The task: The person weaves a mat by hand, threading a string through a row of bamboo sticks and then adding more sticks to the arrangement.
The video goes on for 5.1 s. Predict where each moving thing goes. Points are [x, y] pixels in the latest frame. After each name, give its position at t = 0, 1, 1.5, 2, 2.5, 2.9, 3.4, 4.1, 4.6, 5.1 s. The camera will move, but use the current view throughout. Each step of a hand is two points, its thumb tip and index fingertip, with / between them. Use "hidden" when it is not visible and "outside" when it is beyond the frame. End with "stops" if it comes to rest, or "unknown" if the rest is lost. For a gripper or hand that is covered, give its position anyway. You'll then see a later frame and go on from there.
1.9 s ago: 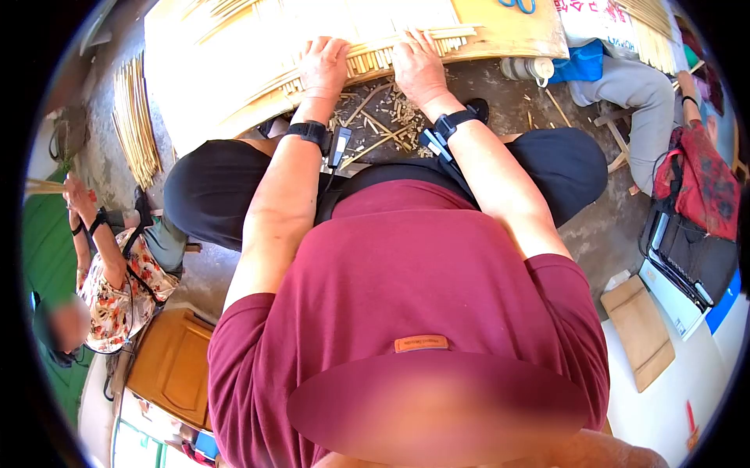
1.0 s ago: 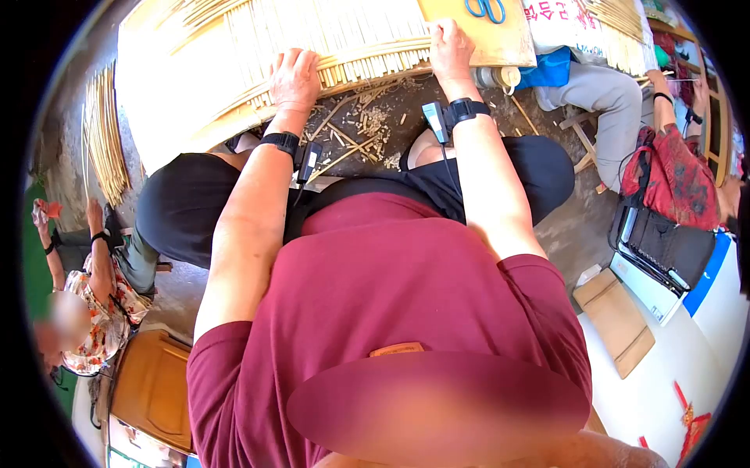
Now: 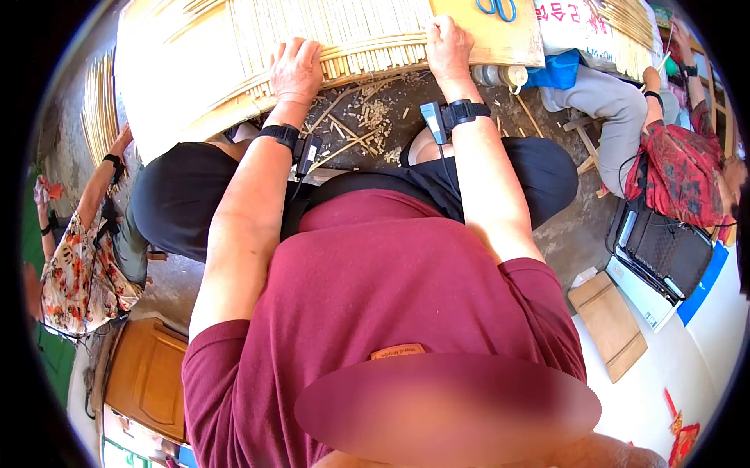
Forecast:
right hand: [430, 22]/[430, 21] [417, 20]/[422, 20] [416, 22]/[417, 21] [413, 23]/[413, 21] [406, 21]/[409, 20] [400, 21]/[405, 21] [393, 22]/[397, 22] [389, 23]/[394, 21] [381, 25]/[387, 23] [377, 25]/[382, 24]

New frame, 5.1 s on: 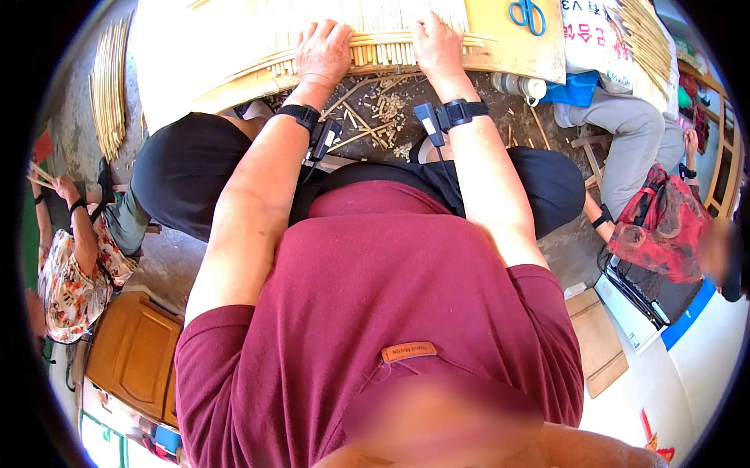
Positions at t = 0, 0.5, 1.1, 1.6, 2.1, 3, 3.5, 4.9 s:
right hand: [412, 19]/[416, 19] [407, 21]/[413, 21] [400, 22]/[404, 21] [400, 21]/[403, 19] [395, 22]/[399, 21] [389, 20]/[393, 17] [392, 14]/[393, 14] [386, 56]/[389, 55]

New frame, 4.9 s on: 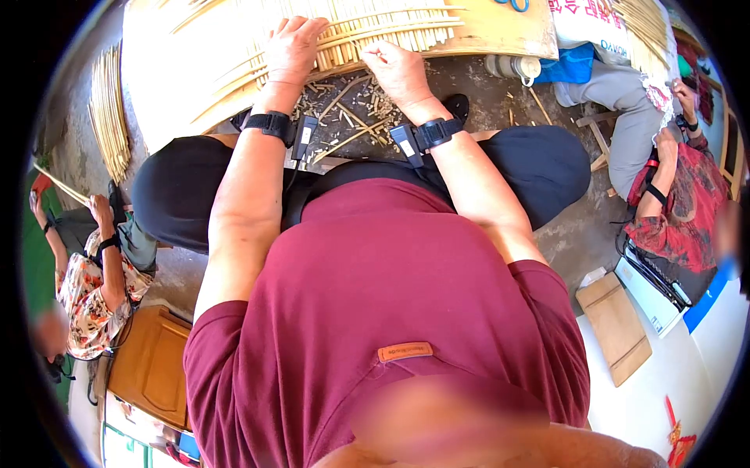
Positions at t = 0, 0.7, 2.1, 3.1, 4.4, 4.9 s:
left hand: [320, 26]/[324, 18] [326, 28]/[331, 23] [319, 30]/[320, 30] [333, 26]/[332, 24] [336, 24]/[337, 20] [338, 19]/[336, 17]

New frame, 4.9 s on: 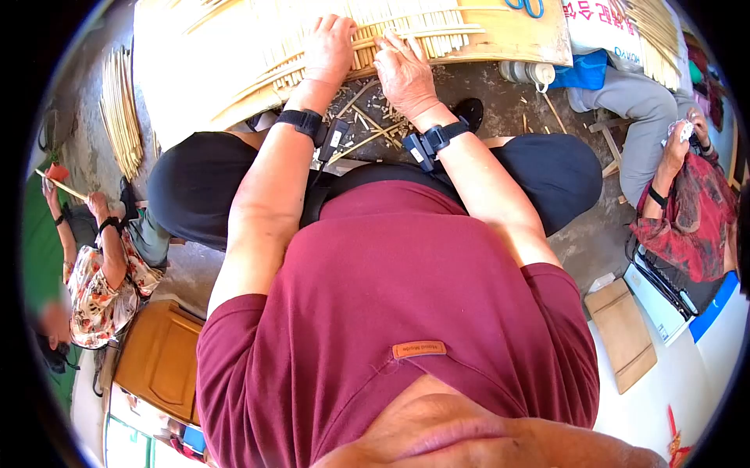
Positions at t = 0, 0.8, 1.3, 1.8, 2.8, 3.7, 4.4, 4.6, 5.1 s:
right hand: [375, 59]/[380, 53] [376, 60]/[380, 56] [374, 58]/[377, 55] [375, 56]/[377, 51] [371, 56]/[374, 52] [371, 56]/[375, 53] [371, 56]/[373, 53] [370, 56]/[373, 52] [401, 38]/[410, 41]

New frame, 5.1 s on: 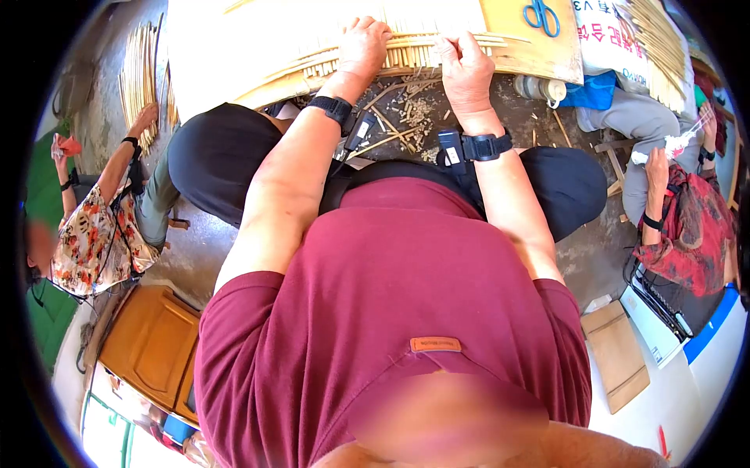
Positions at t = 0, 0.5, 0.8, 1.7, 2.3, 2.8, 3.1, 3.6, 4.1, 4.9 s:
white string: hidden [447, 90] [446, 106] [442, 141] [420, 145] [424, 151] [424, 151] [602, 182] [518, 153] [427, 70]
long thin bamboo stick: hidden outside [451, 5] [471, 19] [467, 21] [537, 93] [524, 119] [491, 73] [465, 35] [425, 27]
left hand: [388, 29]/[386, 29] [409, 1]/outside [424, 16]/[429, 15] [431, 35]/[439, 40] [424, 38]/[428, 41] [440, 58]/[438, 56] [448, 90]/[446, 91] [416, 38]/[412, 36] [416, 23]/[410, 21] [394, 22]/[390, 23]
right hand: [435, 37]/[442, 40] [454, 43]/[455, 37] [456, 63]/[456, 33] [459, 92]/[447, 60] [448, 78]/[435, 67] [502, 76]/[508, 67] [484, 65]/[478, 72] [670, 277]/[667, 266] [585, 174]/[582, 169] [458, 21]/[464, 46]

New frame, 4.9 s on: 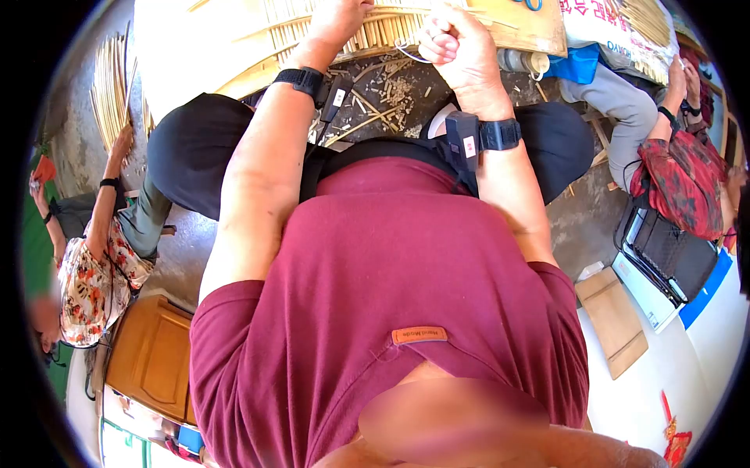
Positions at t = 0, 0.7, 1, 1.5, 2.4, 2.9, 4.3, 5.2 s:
white string: [410, 54] [426, 61] [429, 69] [425, 78] [413, 58] [412, 57] [397, 68] hidden
long thin bamboo stick: [404, 8] [401, 11] [406, 18] [391, 24] [386, 29] [392, 28] [375, 30] [370, 26]
left hand: [369, 4]/[364, 5] [364, 11]/[369, 8] [364, 33]/[359, 7] [383, 54]/[362, 15] [383, 51]/[361, 14] [385, 49]/[361, 13] [380, 52]/[349, 10] [361, 45]/[342, 16]
right hand: [442, 2]/[449, 27] [461, 8]/[465, 31] [473, 24]/[474, 46] [456, 59]/[463, 80] [429, 49]/[428, 61] [444, 57]/[451, 17] [420, 55]/[408, 39] [426, 48]/[416, 13]

